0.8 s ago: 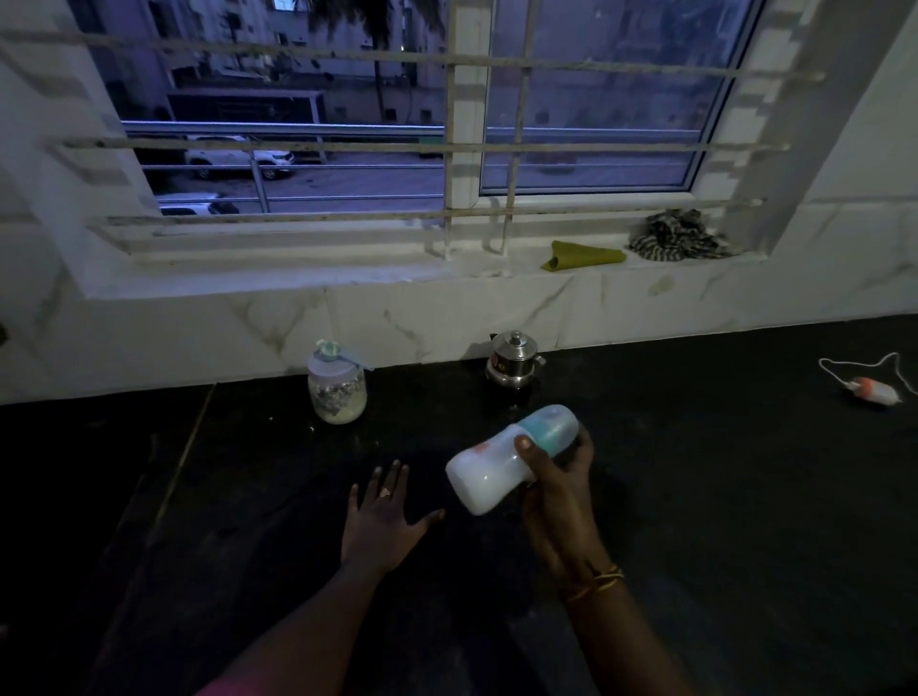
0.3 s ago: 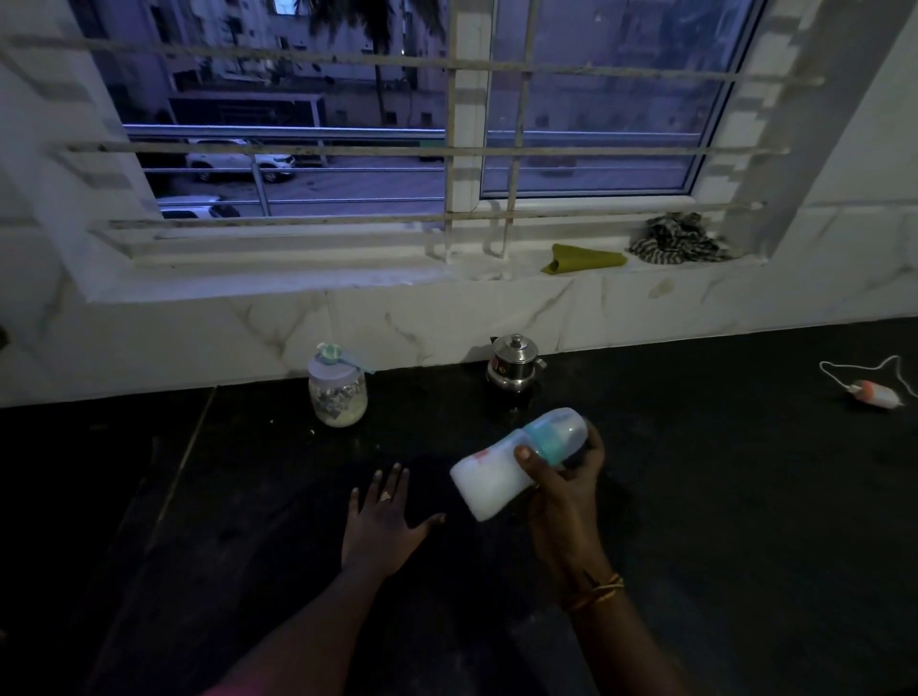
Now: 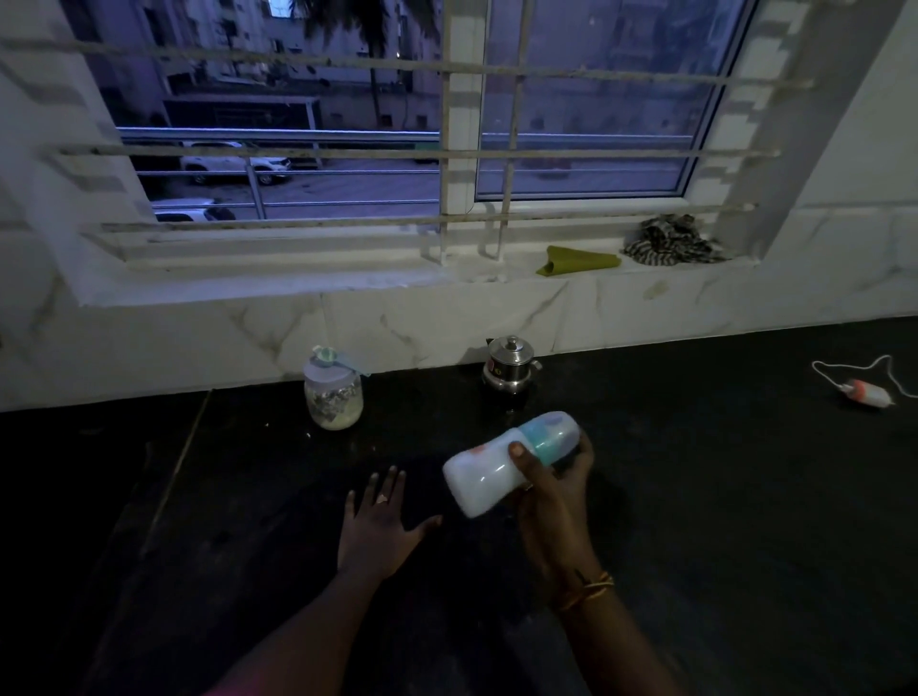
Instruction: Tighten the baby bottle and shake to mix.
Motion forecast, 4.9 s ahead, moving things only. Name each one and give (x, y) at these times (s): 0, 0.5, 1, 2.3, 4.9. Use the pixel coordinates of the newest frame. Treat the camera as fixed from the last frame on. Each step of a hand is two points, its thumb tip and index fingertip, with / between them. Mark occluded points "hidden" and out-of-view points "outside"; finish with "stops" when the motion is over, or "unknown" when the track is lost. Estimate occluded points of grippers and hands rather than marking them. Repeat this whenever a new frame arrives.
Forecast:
baby bottle with teal collar and clear cap: (509, 462) (512, 468) (515, 465) (523, 450) hidden
right hand: (508, 461)/(556, 410) (514, 459)/(567, 412) (516, 458)/(569, 405) (513, 440)/(566, 403) unknown

